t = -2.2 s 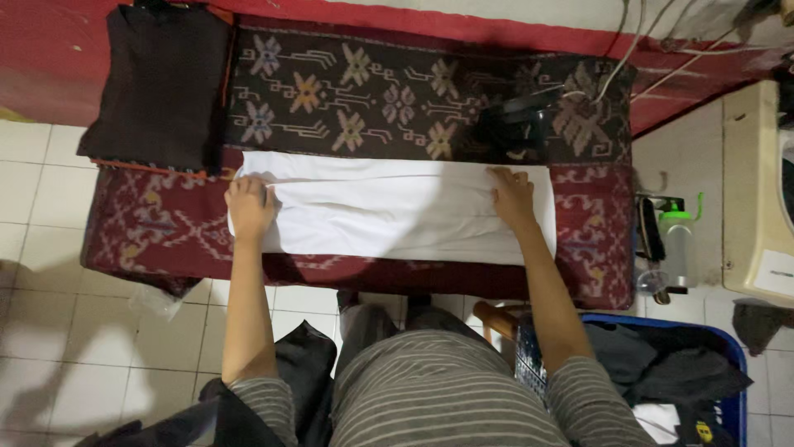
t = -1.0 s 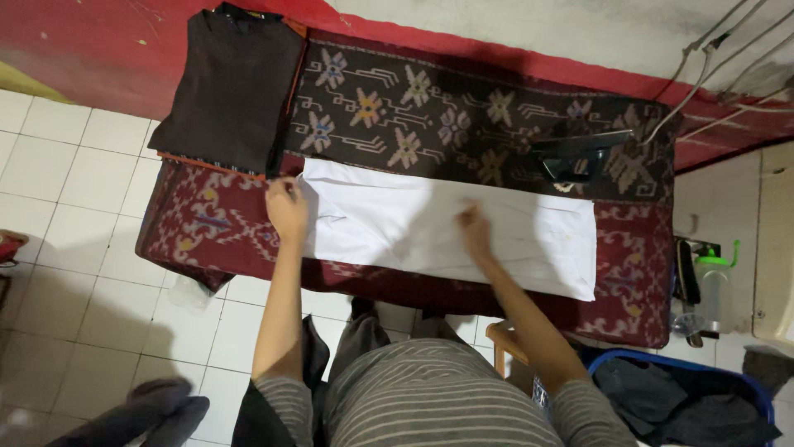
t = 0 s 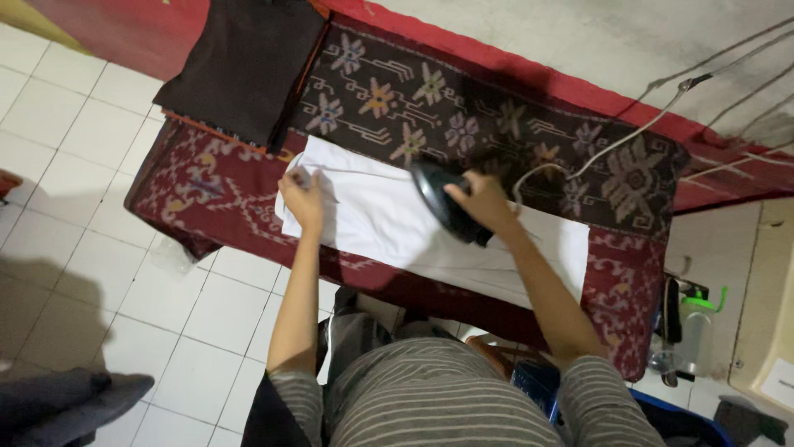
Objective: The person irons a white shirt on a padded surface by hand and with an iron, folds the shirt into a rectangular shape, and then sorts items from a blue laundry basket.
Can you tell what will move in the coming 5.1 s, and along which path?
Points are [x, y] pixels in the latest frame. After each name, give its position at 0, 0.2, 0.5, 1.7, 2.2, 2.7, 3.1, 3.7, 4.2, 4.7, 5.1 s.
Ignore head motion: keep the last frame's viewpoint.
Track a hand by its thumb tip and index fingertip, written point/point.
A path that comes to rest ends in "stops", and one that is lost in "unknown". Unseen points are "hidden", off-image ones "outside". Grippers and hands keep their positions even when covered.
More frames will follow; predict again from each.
black electric iron: [452, 202] [424, 220] [414, 215] [347, 198] [367, 218] [400, 201] [402, 215] [461, 223] [385, 230] [350, 229] [345, 236]
left hand: [315, 172]/[303, 174] [354, 210]/[354, 219] [382, 239]/[382, 252] [299, 222]/[300, 216] [298, 220]/[300, 216] [299, 218]/[300, 215] [300, 218]/[302, 213] [297, 221]/[294, 213] [289, 219]/[281, 225] [285, 223]/[280, 225] [274, 221]/[272, 223]
right hand: [450, 190]/[465, 187] [419, 204]/[436, 201] [406, 199]/[417, 195] [331, 178]/[346, 171] [360, 206]/[379, 204] [388, 186]/[406, 185] [390, 202]/[404, 193] [452, 204]/[475, 207] [370, 235]/[385, 224] [333, 235]/[349, 222] [323, 242]/[343, 234]

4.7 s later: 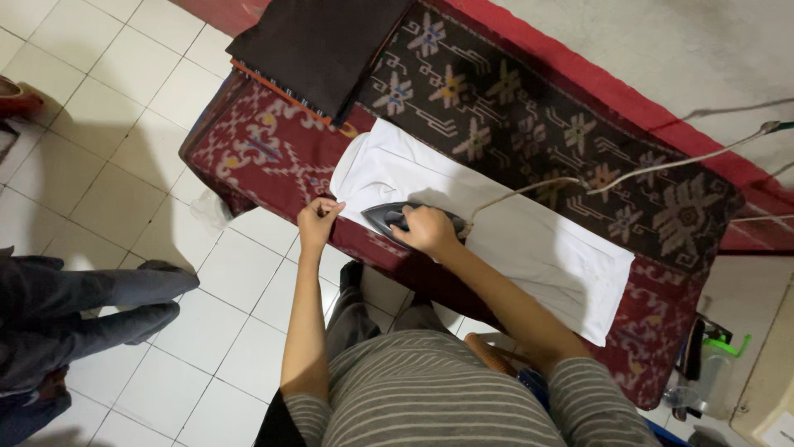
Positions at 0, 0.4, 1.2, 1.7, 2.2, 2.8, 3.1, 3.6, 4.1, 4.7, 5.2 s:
white collared shirt: [481, 231] [480, 231] [482, 223] [489, 227] [499, 224] [489, 235] [492, 239] [487, 237] [469, 230] [468, 232] [480, 233]
black electric iron: [412, 225] [404, 230] [419, 232] [474, 250] [540, 281] [621, 326] [659, 289] [663, 197] [673, 207] stops
left hand: [342, 204]/[336, 205] [330, 200]/[328, 201] [298, 200]/[310, 201] [365, 218]/[365, 217] [407, 220]/[407, 217] [492, 241]/[494, 231] [498, 239]/[500, 230] [513, 242]/[515, 235] [546, 284]/[557, 264] [585, 322]/[604, 289] [627, 329]/[627, 292]
right hand: [394, 227]/[410, 217] [383, 232]/[403, 228] [403, 231]/[417, 224] [445, 251]/[460, 242] [503, 266]/[516, 257] [590, 305]/[606, 302] [637, 261]/[656, 261] [627, 205]/[628, 208] [612, 280]/[614, 287] [603, 302]/[604, 292] [627, 306]/[616, 277]

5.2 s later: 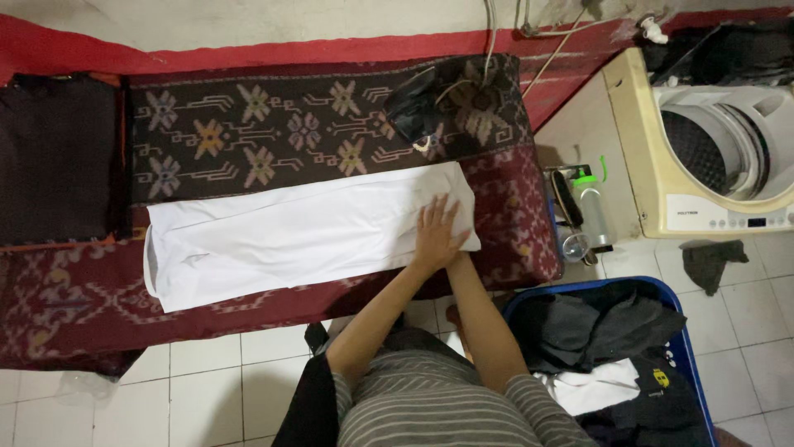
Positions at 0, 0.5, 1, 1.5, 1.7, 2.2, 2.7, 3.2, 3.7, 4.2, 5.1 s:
white collared shirt: [313, 235] [353, 231] [299, 237] [286, 238] [289, 236] [288, 237] [299, 238] [307, 163] [311, 165] [311, 163] [316, 178]
black electric iron: [413, 108] [413, 108] [413, 108] [413, 108] [413, 108] [413, 108] [413, 108] [413, 108] [413, 108] [413, 108] [381, 103]
left hand: [470, 230]/[453, 200] [509, 215]/[485, 178] [338, 209]/[338, 182] [227, 246]/[228, 231] [221, 246]/[217, 232] [206, 252]/[178, 249] [246, 255]/[228, 248] [249, 138]/[208, 114] [281, 229]/[278, 237] [278, 234]/[275, 237] [265, 206]/[250, 200]
right hand: [469, 208]/[451, 188] [508, 216]/[486, 180] [357, 188]/[342, 173] [222, 264]/[217, 234] [220, 267]/[211, 239] [326, 204]/[326, 181] [345, 211]/[347, 201] [340, 214]/[346, 203] [366, 204]/[372, 194] [369, 208]/[373, 208] [389, 125]/[399, 125]

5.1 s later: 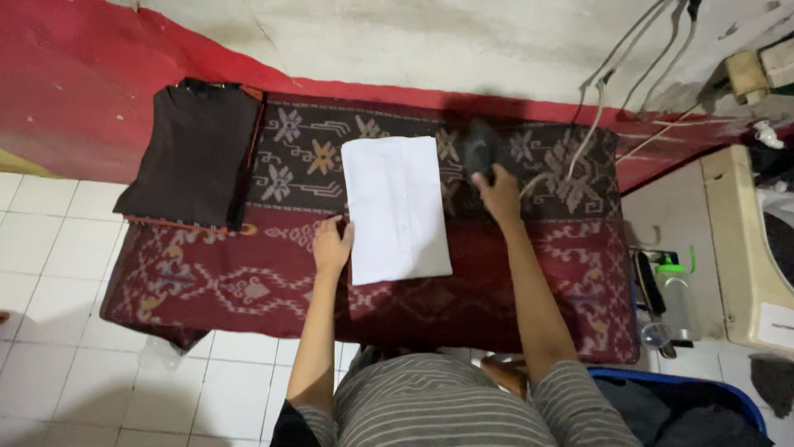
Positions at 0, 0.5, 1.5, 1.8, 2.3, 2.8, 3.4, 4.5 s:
black electric iron: [480, 155] [426, 194] [427, 227] [443, 231] [383, 198] [363, 200] [345, 199] [348, 234]
left hand: [351, 225]/[338, 217] [354, 222]/[344, 208] [355, 221]/[345, 207] [353, 222]/[345, 208] [326, 232]/[325, 219] [322, 230]/[322, 218] stops
right hand: [478, 175]/[486, 177] [426, 177]/[438, 177] [430, 214]/[443, 213] [451, 217]/[464, 220] [385, 185]/[399, 183] [372, 191]/[387, 191] [361, 192]/[373, 191] [366, 215]/[380, 218]

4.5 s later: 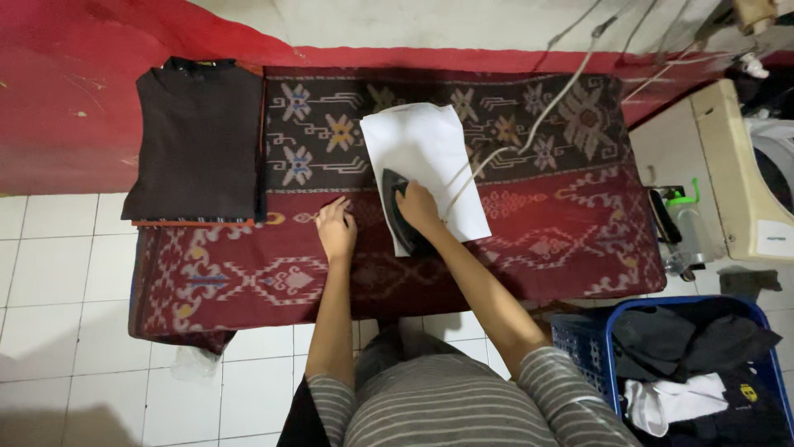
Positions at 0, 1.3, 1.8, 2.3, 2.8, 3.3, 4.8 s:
white collared shirt: [424, 178] [424, 178] [430, 171] [430, 161] [426, 180] [407, 94] [395, 172]
black electric iron: [407, 214] [521, 158] stops
left hand: [346, 214]/[347, 203] [367, 232]/[365, 230] [396, 230]/[388, 233] [438, 236]/[413, 214] [360, 164]/[351, 157] [330, 117]/[330, 105] [372, 240]/[364, 242]
right hand: [396, 192]/[409, 194] [510, 180]/[517, 174] [478, 198]/[484, 196] [415, 186]/[426, 188] [494, 113]/[494, 124] [479, 104]/[477, 103] [449, 213]/[451, 212]

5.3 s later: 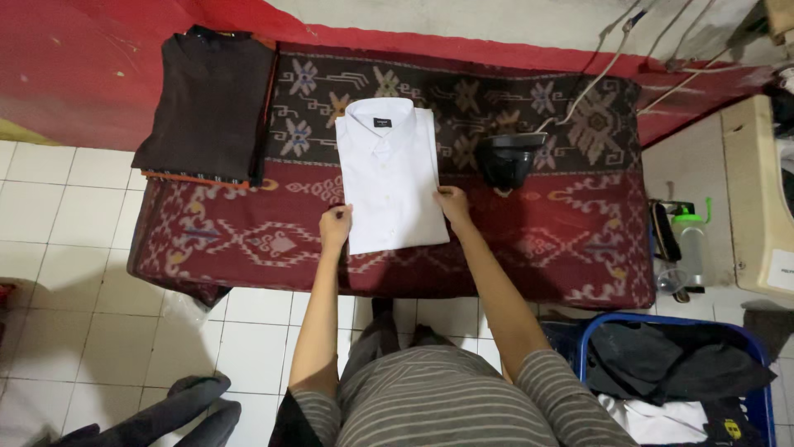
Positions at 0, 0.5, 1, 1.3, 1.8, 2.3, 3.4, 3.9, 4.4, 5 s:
left hand: [351, 205]/[348, 211] [353, 190]/[347, 194] [355, 166]/[349, 170] [350, 152]/[344, 153] [347, 137]/[341, 136] [368, 156]/[355, 131] [373, 225]/[351, 202] [360, 211]/[351, 206] [360, 192]/[357, 194] [358, 195]/[351, 195]
right hand: [433, 191]/[436, 188] [432, 176]/[435, 173] [433, 153]/[437, 154] [432, 140]/[437, 140] [433, 130]/[440, 127] [408, 158]/[419, 134] [433, 213]/[443, 188] [442, 199]/[449, 193] [438, 186]/[441, 185] [441, 188]/[446, 190]

